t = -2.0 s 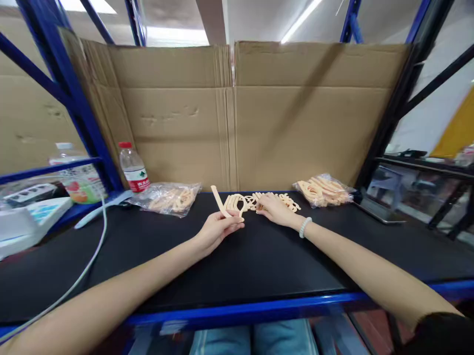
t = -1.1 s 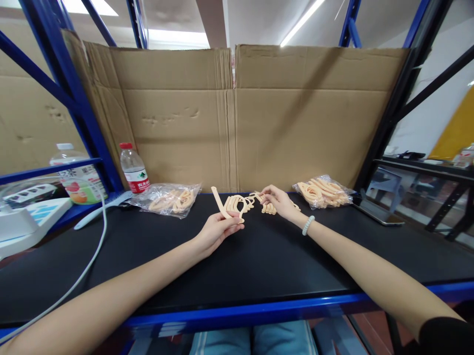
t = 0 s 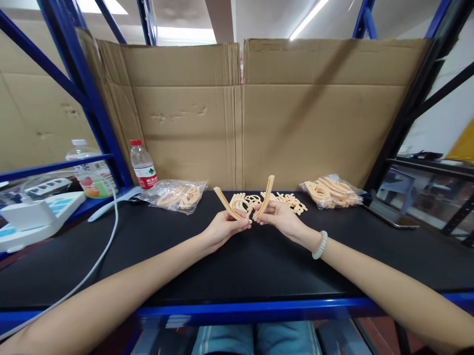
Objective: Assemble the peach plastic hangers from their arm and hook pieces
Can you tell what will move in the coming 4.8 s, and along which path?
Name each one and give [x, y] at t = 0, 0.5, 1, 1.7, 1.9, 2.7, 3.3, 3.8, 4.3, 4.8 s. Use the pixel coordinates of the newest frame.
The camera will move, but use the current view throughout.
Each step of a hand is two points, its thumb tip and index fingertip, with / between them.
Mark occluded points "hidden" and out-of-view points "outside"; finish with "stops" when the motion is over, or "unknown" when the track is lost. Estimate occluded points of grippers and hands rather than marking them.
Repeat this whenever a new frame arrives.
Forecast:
peach hanger arm with hook: [230, 209] [231, 211] [230, 212] [232, 209] [234, 209] [248, 230] [246, 227] [245, 225] stops
peach hanger arm: [267, 198] [260, 206] [258, 206] [269, 208] [275, 212] [284, 230] [282, 227] stops
left hand: [251, 222]/[246, 218] [254, 229]/[248, 225] [253, 228]/[246, 225] [249, 217]/[244, 214] [244, 211]/[241, 211] [237, 231]/[235, 232] [229, 226]/[232, 229] [226, 225]/[229, 226] [226, 216]/[224, 217] [224, 211]/[216, 214]
right hand: [257, 218]/[255, 209] [256, 225]/[253, 219] [250, 229]/[253, 224] [265, 210]/[268, 205] [282, 209]/[283, 205] [296, 233]/[294, 232] [293, 228]/[291, 228] [291, 226]/[289, 225] [295, 196]/[294, 200] [300, 187]/[297, 191]

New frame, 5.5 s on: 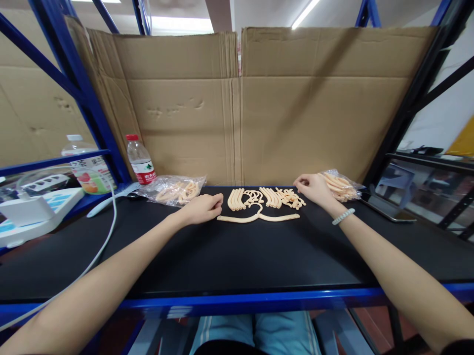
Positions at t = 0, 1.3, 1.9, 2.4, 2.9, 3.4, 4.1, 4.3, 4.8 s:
left hand: [220, 208]/[216, 210] [219, 205]/[216, 209] [218, 205]/[217, 207] [219, 206]/[219, 207] [220, 205]/[219, 204] stops
right hand: [299, 184]/[294, 187] [296, 186]/[292, 190] [296, 187]/[292, 191] [294, 189]/[291, 193] [293, 189]/[290, 193] [293, 190]/[289, 194] [291, 191]/[288, 194] [291, 191]/[288, 195] [288, 193]/[286, 198]

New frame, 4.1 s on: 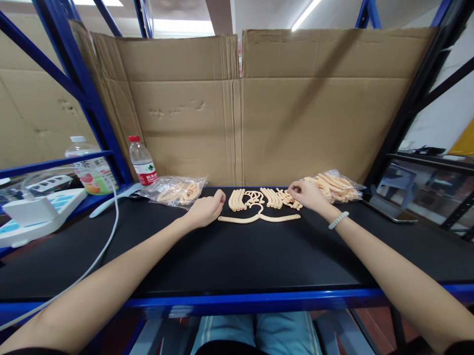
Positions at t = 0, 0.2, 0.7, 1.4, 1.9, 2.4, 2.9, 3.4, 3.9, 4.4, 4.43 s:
peach hanger arm: hidden hidden [231, 201] [231, 201] [229, 200] [231, 193] [234, 194] [231, 207] [230, 207] [232, 211] [232, 211]
peach hanger hook: hidden hidden hidden [257, 195] [258, 195] [268, 180] [256, 190] [257, 187] [262, 202] [260, 198] [260, 198]
left hand: [221, 204]/[223, 203] [220, 204]/[223, 203] [216, 206]/[222, 204] [224, 209]/[233, 204] [227, 210]/[231, 213] [237, 204]/[238, 205] [243, 209]/[232, 189] [251, 218]/[241, 213] [250, 217]/[240, 214] [252, 221]/[240, 219] [252, 221]/[240, 219]
right hand: [292, 191]/[289, 195] [292, 191]/[289, 196] [288, 194]/[286, 198] [265, 200]/[262, 201] [263, 200]/[262, 204] [271, 184]/[269, 186] [261, 207]/[265, 200] [256, 209]/[260, 208] [255, 214]/[258, 212] [254, 218]/[258, 217] [254, 218]/[258, 217]

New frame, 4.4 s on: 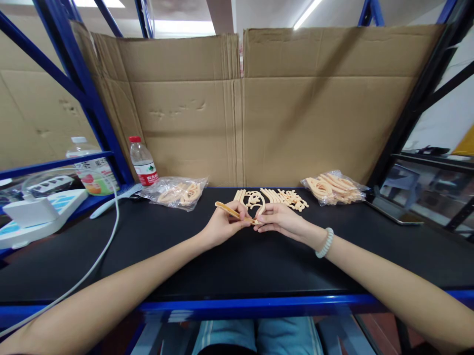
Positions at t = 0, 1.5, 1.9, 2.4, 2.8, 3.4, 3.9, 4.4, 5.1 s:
peach hanger arm: [233, 213] [234, 205] [230, 204] [230, 206] [230, 205] [227, 203] [225, 204] [228, 207] [228, 209]
peach hanger hook: [261, 199] [260, 202] [253, 205] [253, 200] [253, 199] [251, 199] [244, 203] [242, 208] [241, 209]
left hand: [253, 223]/[241, 221] [257, 223]/[249, 216] [256, 221]/[251, 218] [255, 221]/[250, 218] [255, 220]/[250, 218] [254, 218]/[250, 216] [253, 219]/[246, 215] [254, 225]/[249, 220] [254, 225]/[247, 221]
right hand: [255, 220]/[259, 219] [252, 216]/[257, 213] [274, 194]/[272, 193] [270, 203]/[268, 205] [270, 192]/[268, 196] [268, 194]/[267, 193] [260, 208]/[260, 202] [256, 217]/[253, 215] [253, 220]/[253, 217]

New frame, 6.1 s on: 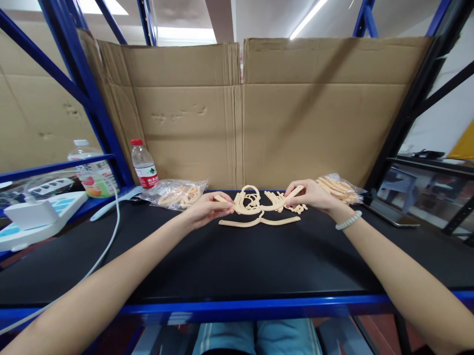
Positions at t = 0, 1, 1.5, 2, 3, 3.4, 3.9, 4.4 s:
peach hanger arm: [236, 207] [245, 229] [245, 228] [244, 221] stops
peach hanger hook: [252, 189] [259, 207] stops
peach hanger arm: [284, 201] [282, 228] [283, 229] [280, 221] stops
left hand: [234, 206]/[230, 202] [236, 228]/[235, 228] [235, 226]/[239, 225] [235, 222]/[238, 223] [228, 206]/[233, 206] [223, 203]/[230, 203] stops
right hand: [286, 205]/[287, 198] [285, 230]/[290, 226] [287, 230]/[281, 219] [285, 226]/[285, 223] [289, 194]/[287, 198] [290, 190]/[288, 195] [293, 185]/[292, 190] [292, 187]/[290, 191]

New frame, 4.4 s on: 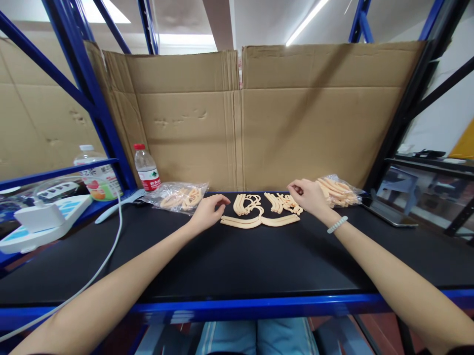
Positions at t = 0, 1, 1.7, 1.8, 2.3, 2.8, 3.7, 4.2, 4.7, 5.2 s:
peach hanger arm: [236, 204] [236, 204] [236, 204] [236, 204] [236, 204] [235, 203] [229, 191] [235, 211] [231, 215] [240, 223]
peach hanger hook: hidden hidden hidden hidden [256, 198] [256, 198] [261, 178] [270, 209] [270, 205] [266, 210]
left hand: [223, 206]/[229, 204] [225, 209]/[231, 209] [227, 211]/[233, 211] [227, 210]/[233, 211] [228, 206]/[233, 205] [235, 203]/[236, 200] [226, 195]/[228, 188] [249, 221]/[245, 217] [247, 222]/[244, 221] [248, 231]/[250, 230]
right hand: [290, 188]/[288, 193] [285, 193]/[284, 198] [282, 195]/[281, 199] [282, 196]/[280, 200] [274, 195]/[273, 199] [260, 201]/[261, 202] [265, 186]/[265, 189] [262, 219]/[266, 218] [265, 223]/[267, 221] [264, 229]/[265, 229]

